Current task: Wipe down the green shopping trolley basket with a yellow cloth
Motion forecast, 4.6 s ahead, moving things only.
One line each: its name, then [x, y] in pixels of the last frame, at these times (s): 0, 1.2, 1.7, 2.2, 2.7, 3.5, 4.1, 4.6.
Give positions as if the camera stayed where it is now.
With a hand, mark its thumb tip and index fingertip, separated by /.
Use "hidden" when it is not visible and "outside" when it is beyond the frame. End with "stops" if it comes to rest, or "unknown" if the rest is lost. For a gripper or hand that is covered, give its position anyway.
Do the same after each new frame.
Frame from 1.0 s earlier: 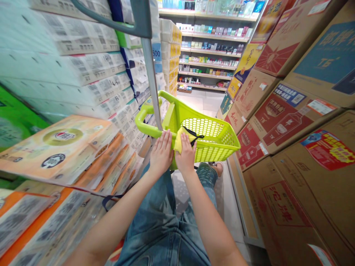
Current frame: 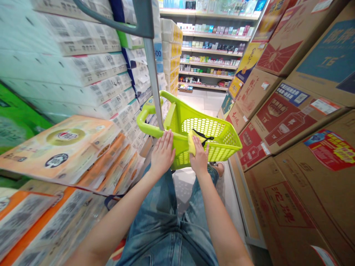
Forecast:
green shopping trolley: [190, 132] [191, 132] [190, 133] [188, 132] [189, 126] [180, 125] [175, 125] [176, 125]
yellow cloth with black loop: [193, 142] [178, 138] [199, 143] [197, 143] [207, 140] [203, 146] [217, 149] [188, 142]
left hand: [173, 149]/[173, 133] [173, 150]/[173, 133] [173, 149]/[173, 132] [173, 149]/[173, 132] [171, 137]/[174, 122] [177, 145]/[181, 131] [178, 149]/[181, 135] [179, 151]/[182, 135]
right hand: [193, 153]/[192, 137] [175, 148]/[174, 131] [195, 150]/[196, 136] [197, 153]/[194, 137] [208, 148]/[206, 136] [203, 156]/[202, 142] [218, 157]/[216, 146] [187, 151]/[186, 137]

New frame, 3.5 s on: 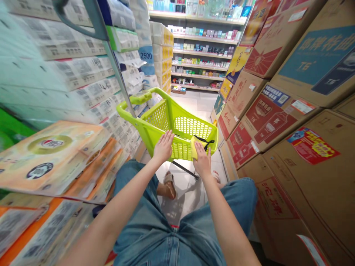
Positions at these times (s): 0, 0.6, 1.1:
yellow cloth with black loop: [196, 147] [210, 150] [181, 144]
right hand: [196, 157]/[195, 143] [210, 157]/[208, 146] [180, 153]/[179, 140]

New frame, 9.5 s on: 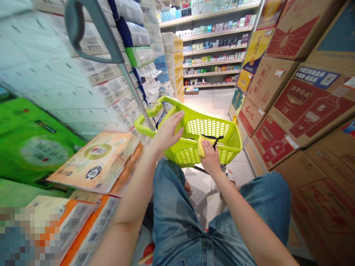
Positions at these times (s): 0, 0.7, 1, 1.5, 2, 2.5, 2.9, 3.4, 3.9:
green shopping trolley: hidden [191, 134] [189, 133] [186, 135] stops
yellow cloth with black loop: [202, 146] [237, 152] [200, 147] [235, 157] [209, 153] [198, 151] [231, 156] [199, 153] [202, 152]
right hand: [202, 154]/[200, 141] [234, 160]/[233, 146] [202, 156]/[202, 142] [233, 166]/[233, 151] [211, 164]/[207, 148] [201, 161]/[199, 146] [231, 166]/[229, 151] [203, 164]/[198, 148] [205, 163]/[203, 148]

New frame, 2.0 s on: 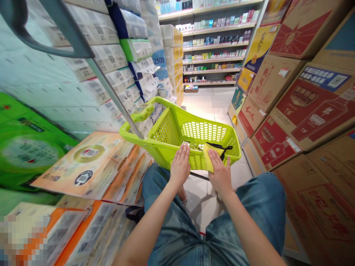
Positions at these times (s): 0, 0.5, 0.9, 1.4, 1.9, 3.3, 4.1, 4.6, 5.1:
yellow cloth with black loop: [210, 157] [198, 154] [233, 160] [199, 156] [202, 156] [193, 155] [196, 157] [218, 157] [235, 160]
right hand: [212, 168]/[208, 151] [201, 165]/[199, 149] [232, 170]/[230, 154] [203, 169]/[198, 151] [205, 167]/[203, 151] [196, 166]/[193, 150] [200, 169]/[195, 153] [217, 169]/[217, 152] [235, 170]/[232, 154]

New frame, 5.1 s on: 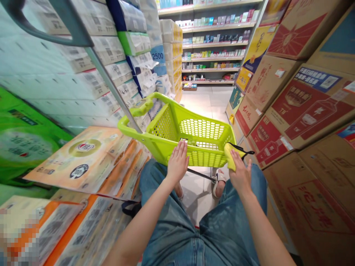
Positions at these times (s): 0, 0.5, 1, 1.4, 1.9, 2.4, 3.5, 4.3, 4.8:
yellow cloth with black loop: [231, 156] [197, 149] [238, 157] [195, 150] [214, 152] [229, 156] [190, 151] [191, 150] [231, 154]
right hand: [230, 166]/[228, 150] [199, 160]/[195, 143] [235, 165]/[236, 151] [198, 161]/[193, 144] [214, 163]/[214, 146] [230, 168]/[228, 152] [194, 161]/[192, 145] [195, 161]/[192, 145] [229, 165]/[229, 150]

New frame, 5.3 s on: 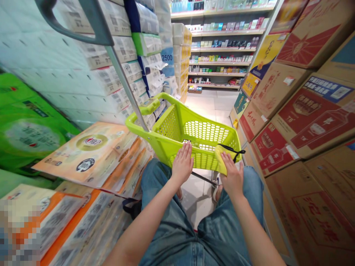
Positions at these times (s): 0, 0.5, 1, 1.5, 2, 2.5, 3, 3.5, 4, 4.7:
yellow cloth with black loop: [221, 158] [197, 151] [225, 156] [227, 158] [200, 153] [221, 156] [239, 162] [200, 153] [201, 152] [220, 155]
right hand: [223, 169]/[220, 154] [200, 162]/[197, 146] [222, 166]/[225, 152] [228, 171]/[228, 154] [202, 166]/[200, 148] [219, 167]/[221, 151] [237, 172]/[237, 156] [205, 166]/[202, 148] [202, 162]/[203, 147] [219, 165]/[221, 150]

